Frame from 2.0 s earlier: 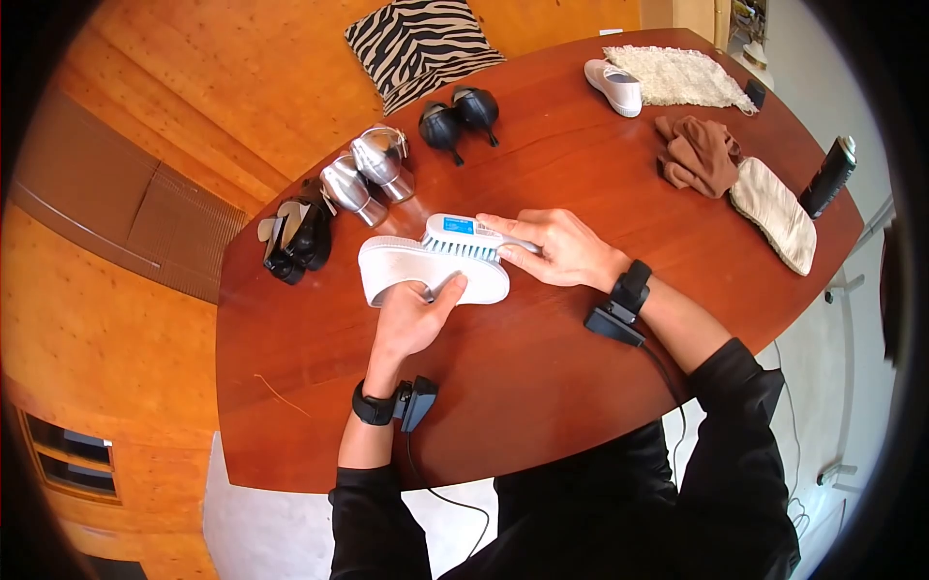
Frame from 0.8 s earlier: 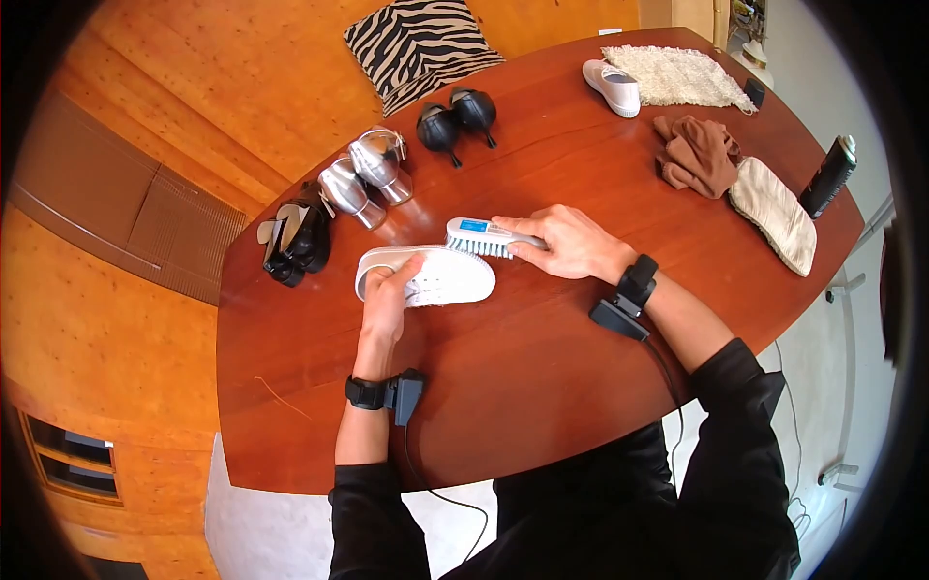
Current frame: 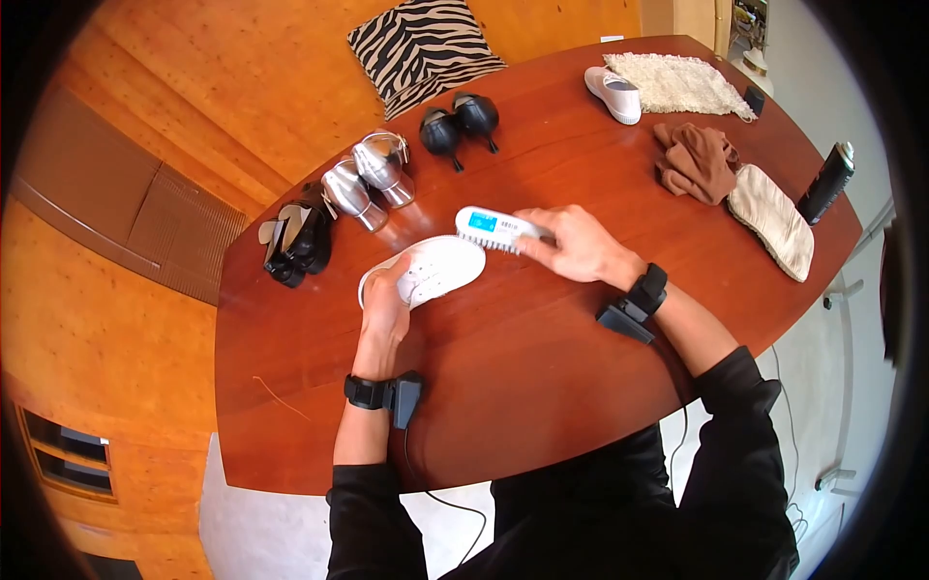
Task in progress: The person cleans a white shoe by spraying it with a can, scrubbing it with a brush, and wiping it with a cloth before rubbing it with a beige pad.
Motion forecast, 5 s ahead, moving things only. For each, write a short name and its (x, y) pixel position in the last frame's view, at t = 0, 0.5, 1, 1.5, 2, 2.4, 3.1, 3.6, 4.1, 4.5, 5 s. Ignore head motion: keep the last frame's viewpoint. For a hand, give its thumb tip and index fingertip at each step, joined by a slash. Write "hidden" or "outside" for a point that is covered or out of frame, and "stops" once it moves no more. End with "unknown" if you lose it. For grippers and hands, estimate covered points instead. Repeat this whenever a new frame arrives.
white canvas shoe: (424, 271) (439, 277) (442, 276) (441, 276) (444, 274) (445, 280) (460, 277) stops
white brush with blue bristles: (517, 232) (505, 243) (503, 238) (492, 242) (500, 229) (486, 244) (501, 234) (515, 226) (518, 226) (520, 226) (526, 232)
left hand: (406, 254)/(425, 251) (416, 248)/(451, 246) (435, 251)/(460, 252) (475, 273)/(468, 301) (485, 283)/(465, 315) (481, 287)/(471, 299) (479, 282)/(460, 318) (455, 269)/(455, 302) (447, 265)/(462, 268) (438, 264)/(457, 255) (428, 264)/(449, 256)
right hand: (521, 245)/(519, 220) (517, 264)/(511, 224) (514, 260)/(509, 217) (504, 268)/(495, 223) (514, 249)/(510, 206) (512, 269)/(488, 222) (524, 254)/(495, 216) (533, 248)/(508, 217) (533, 246)/(515, 219) (534, 250)/(524, 225) (538, 249)/(536, 233)

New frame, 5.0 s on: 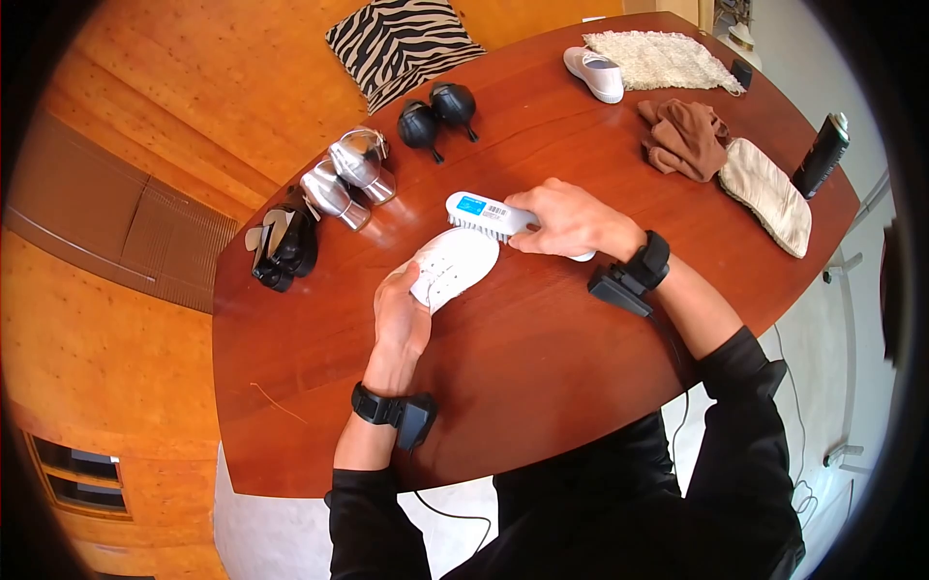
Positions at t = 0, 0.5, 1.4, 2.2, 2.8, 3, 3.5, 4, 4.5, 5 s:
white canvas shoe: (441, 271) (441, 276) (462, 275) (508, 256) (500, 242) (496, 240) (494, 239) (492, 239) (480, 236) (474, 238)
white brush with blue bristles: (507, 220) (502, 226) (513, 211) (532, 195) (531, 193) (527, 194) (522, 195) (516, 204) (508, 215) (505, 223)
left hand: (409, 260)/(430, 250) (437, 273)/(416, 276) (464, 298)/(448, 323) (547, 325)/(510, 285) (541, 296)/(499, 275) (537, 296)/(495, 270) (536, 290)/(495, 271) (537, 281)/(496, 245) (520, 278)/(484, 237) (502, 259)/(479, 223)
right hand: (520, 238)/(518, 220) (513, 241)/(516, 226) (516, 226)/(528, 217) (535, 208)/(546, 207) (538, 211)/(550, 212) (538, 209)/(541, 182) (527, 212)/(527, 166) (529, 220)/(530, 174) (520, 235)/(517, 183) (516, 242)/(515, 188)

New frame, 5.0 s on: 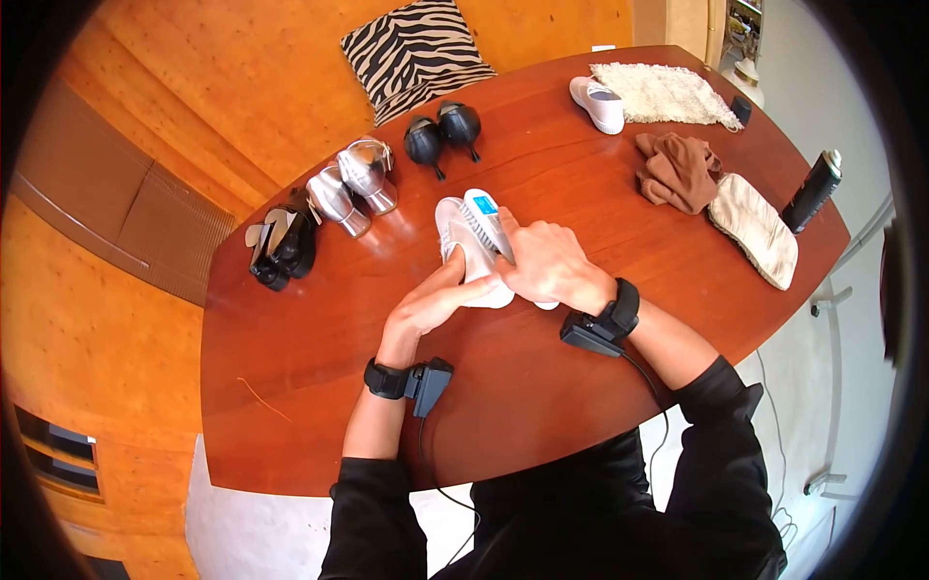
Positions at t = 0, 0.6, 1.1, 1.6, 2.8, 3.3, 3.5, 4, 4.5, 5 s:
white canvas shoe: (470, 254) (465, 254) (444, 247) (429, 251) (430, 253) (438, 237) (438, 234) (461, 249) (473, 261) (470, 274)
white brush with blue bristles: (501, 242) (503, 254) (500, 261) (491, 261) (477, 225) (493, 231) (496, 231) (551, 170) (597, 177) (595, 182)
left hand: (496, 275)/(476, 240) (424, 228)/(466, 225) (396, 217)/(443, 216) (371, 208)/(435, 214) (346, 211)/(446, 210) (400, 226)/(446, 215) (428, 243)/(443, 216) (517, 316)/(464, 294) (528, 329)/(473, 307) (518, 324)/(467, 320)
right hand: (509, 261)/(513, 210) (509, 269)/(520, 235) (514, 286)/(515, 229) (512, 291)/(506, 227) (479, 262)/(491, 184) (498, 254)/(503, 199) (499, 254)/(501, 201) (549, 181)/(567, 173) (602, 178)/(600, 189) (631, 150)/(642, 143)

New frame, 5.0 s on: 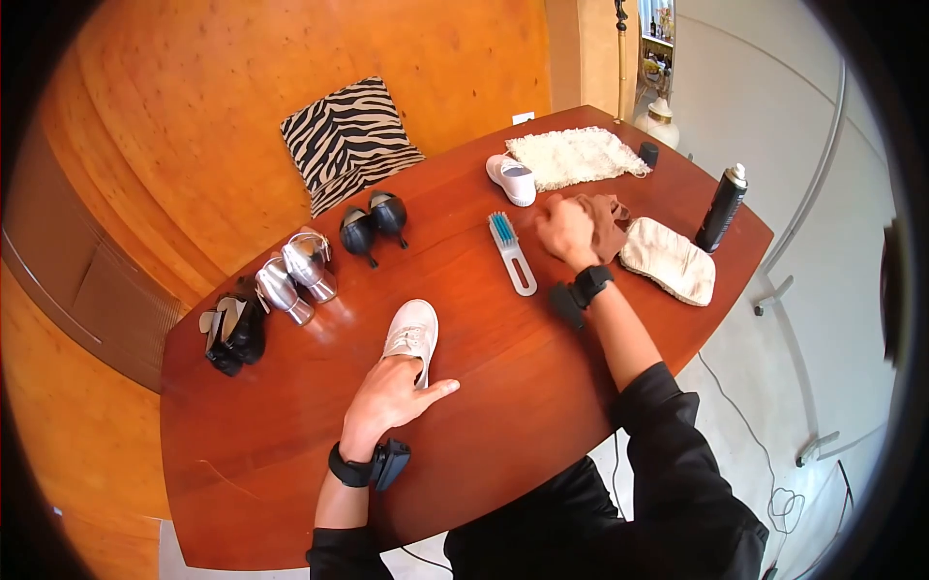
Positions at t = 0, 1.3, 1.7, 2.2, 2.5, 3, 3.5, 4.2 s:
white canvas shoe: (408, 349) (393, 357) (400, 356) (409, 358) (407, 360) (417, 369) (416, 367) (414, 378)
brown cloth: (598, 226) (428, 318) (433, 318) (439, 317) (445, 337) (454, 343) (451, 344) (439, 356)
left hand: (455, 387)/(410, 389) (392, 335)/(380, 360) (405, 342)/(389, 373) (376, 323)/(373, 349) (388, 323)/(390, 361) (390, 324)/(405, 364) (384, 346)/(361, 355) (419, 343)/(380, 341)
right hand: (542, 218)/(552, 210) (436, 325)/(440, 303) (444, 321)/(443, 290) (451, 319)/(438, 280) (449, 346)/(441, 332) (468, 349)/(458, 348) (463, 350)/(440, 337) (449, 368)/(440, 352)

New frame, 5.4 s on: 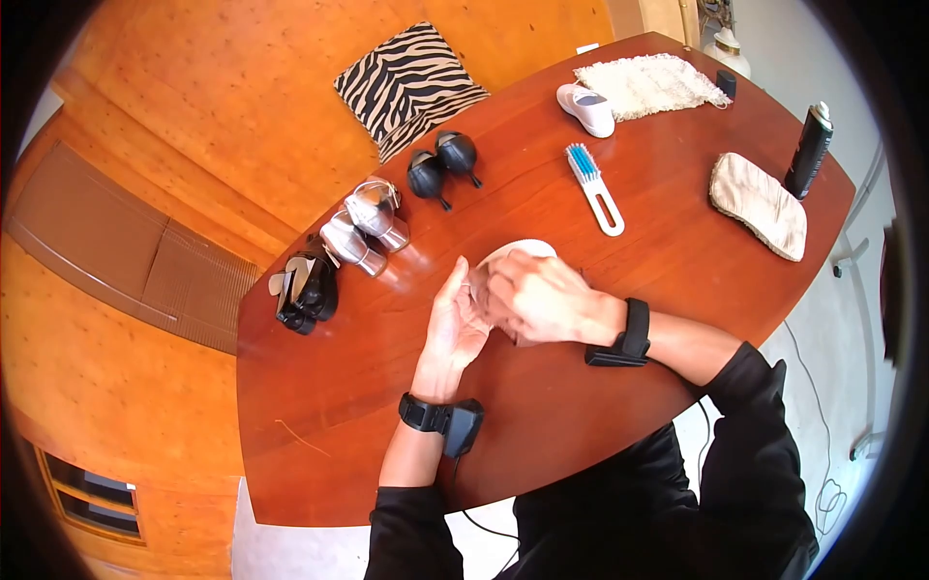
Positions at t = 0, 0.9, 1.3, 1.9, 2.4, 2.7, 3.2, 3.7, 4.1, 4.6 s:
white canvas shoe: (501, 275) (462, 282) (465, 279) (461, 273) (475, 280) (465, 283) (470, 283) (467, 283) (469, 285) (474, 289)
brown cloth: (508, 296) (507, 258) (488, 269) (495, 264) (541, 264) (518, 287) (548, 272) (524, 290) (531, 278) (531, 266)
left hand: (462, 261)/(495, 266) (486, 267)/(487, 293) (475, 274)/(495, 260) (434, 278)/(473, 253) (449, 271)/(486, 258) (469, 268)/(495, 261) (495, 271)/(503, 288) (485, 266)/(501, 277) (501, 285)/(503, 309) (514, 293)/(509, 308)
right hand: (512, 312)/(509, 292) (517, 268)/(503, 243) (507, 288)/(489, 270) (513, 276)/(493, 255) (540, 256)/(531, 240) (517, 283)/(497, 259) (547, 254)/(542, 237) (517, 287)/(495, 253) (529, 265)/(513, 246) (531, 253)/(523, 246)

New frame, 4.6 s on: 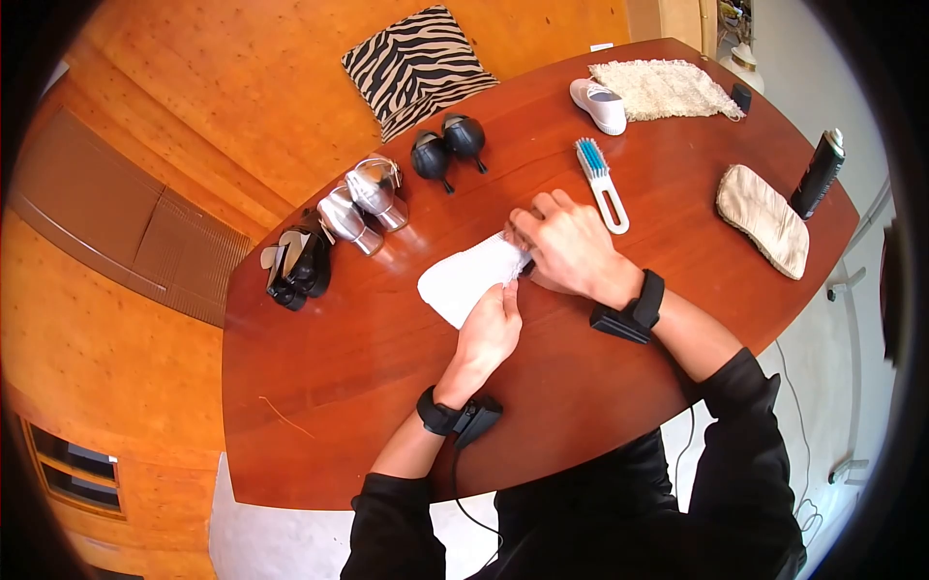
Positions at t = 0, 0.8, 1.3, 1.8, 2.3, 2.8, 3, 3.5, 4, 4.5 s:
white canvas shoe: (473, 275) (474, 286) (479, 281) (476, 286) (471, 272) (468, 269) (464, 270) (458, 271) (462, 282) (470, 311)
brown cloth: (534, 257) (504, 268) (532, 244) (507, 259) (546, 259) (547, 266) (545, 268) (537, 281) (531, 285) (531, 291)
left hand: (514, 282)/(507, 297) (522, 295)/(518, 293) (525, 286)/(515, 307) (528, 294)/(518, 296) (526, 282)/(503, 305) (504, 270)/(495, 278) (497, 276)/(476, 287) (490, 275)/(457, 297) (482, 277)/(453, 298) (467, 319)/(456, 336)
right hand: (535, 243)/(528, 236) (511, 278)/(501, 265) (535, 241)/(523, 232) (514, 263)/(501, 251) (545, 244)/(529, 230) (548, 244)/(536, 235) (546, 250)/(533, 238) (531, 267)/(519, 256) (527, 269)/(508, 255) (527, 272)/(512, 262)

